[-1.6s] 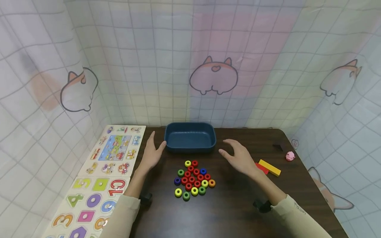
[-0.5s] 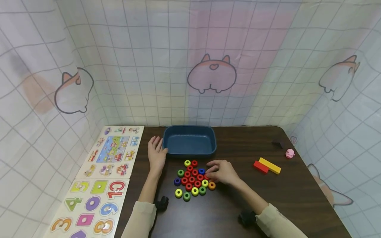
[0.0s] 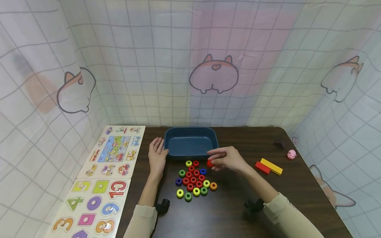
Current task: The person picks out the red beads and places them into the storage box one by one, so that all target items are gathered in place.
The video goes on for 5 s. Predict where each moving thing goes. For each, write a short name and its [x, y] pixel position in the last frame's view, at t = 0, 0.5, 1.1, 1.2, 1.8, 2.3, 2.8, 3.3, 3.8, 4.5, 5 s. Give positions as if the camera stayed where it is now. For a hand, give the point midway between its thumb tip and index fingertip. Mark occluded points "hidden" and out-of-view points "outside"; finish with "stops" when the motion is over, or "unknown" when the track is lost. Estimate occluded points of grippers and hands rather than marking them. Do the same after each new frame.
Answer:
red bead: [210, 163] [194, 140] [179, 135] [178, 137] [173, 141] stops
red bead: [196, 173] [196, 173] [196, 173] [196, 173] [196, 173] [196, 173] [196, 173] [196, 173] [194, 173] [185, 147] [180, 139]
right hand: [208, 156] [193, 134] [179, 132] [178, 133] [174, 136] [181, 142] [195, 167] [195, 167] [192, 168] [184, 142] [180, 135]

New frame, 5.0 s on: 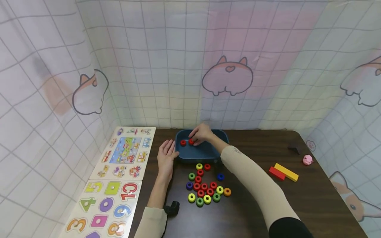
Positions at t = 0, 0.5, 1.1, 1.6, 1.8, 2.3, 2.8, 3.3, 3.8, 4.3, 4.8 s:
red bead: [214, 185] [214, 185] [214, 185] [212, 185] [207, 173] [199, 141] stops
red bead: [204, 186] [204, 186] [204, 186] [204, 186] [204, 186] [204, 186] [204, 186] [204, 186] [204, 186] [203, 188] [202, 173]
right hand: [191, 138] [193, 137] [210, 176] [209, 180] [205, 167] [197, 138] [196, 138] [202, 158] [203, 182] [201, 181] [200, 166]

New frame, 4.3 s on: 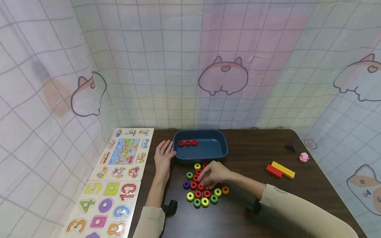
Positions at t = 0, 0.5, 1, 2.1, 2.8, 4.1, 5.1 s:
red bead: [201, 186] [199, 172] [206, 139] [200, 141] stops
red bead: [207, 194] [207, 194] [207, 194] [207, 194] [205, 196] [207, 138] [205, 141]
right hand: [199, 180] [198, 165] [203, 136] [205, 163] [202, 189] [205, 134] [192, 173]

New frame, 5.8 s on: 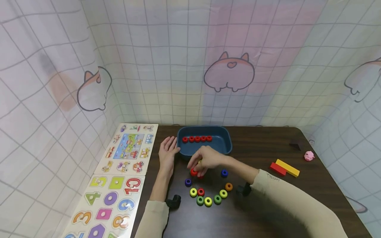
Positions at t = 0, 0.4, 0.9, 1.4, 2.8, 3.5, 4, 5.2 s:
red bead: [194, 172] [188, 141] [185, 147] stops
red bead: [199, 175] [199, 175] [199, 175] [199, 175] [194, 142] [192, 146] stops
red bead: [201, 192] [201, 192] [201, 192] [201, 192] [201, 192] [201, 192] [201, 193] [198, 141]
right hand: [191, 166] [187, 138] [184, 141] [195, 165] [192, 140] [195, 150] [197, 186] [196, 138]

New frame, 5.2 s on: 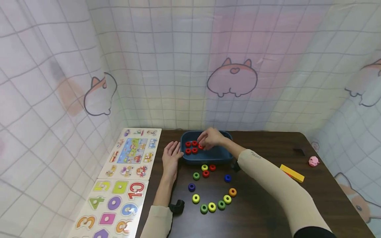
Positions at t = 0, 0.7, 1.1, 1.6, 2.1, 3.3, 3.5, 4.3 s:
red bead: [206, 174] [206, 174] [206, 174] [209, 176] [207, 175] [207, 150] stops
right hand: [199, 142] [202, 156] [206, 172] [206, 171] [204, 174] [204, 144] [206, 144] [211, 167]

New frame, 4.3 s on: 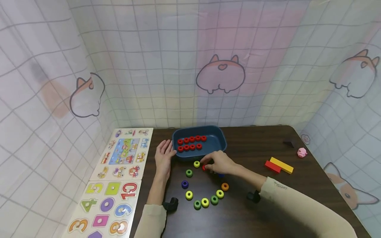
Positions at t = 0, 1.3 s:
red bead: [205, 167] [205, 145]
right hand: [202, 163] [203, 142]

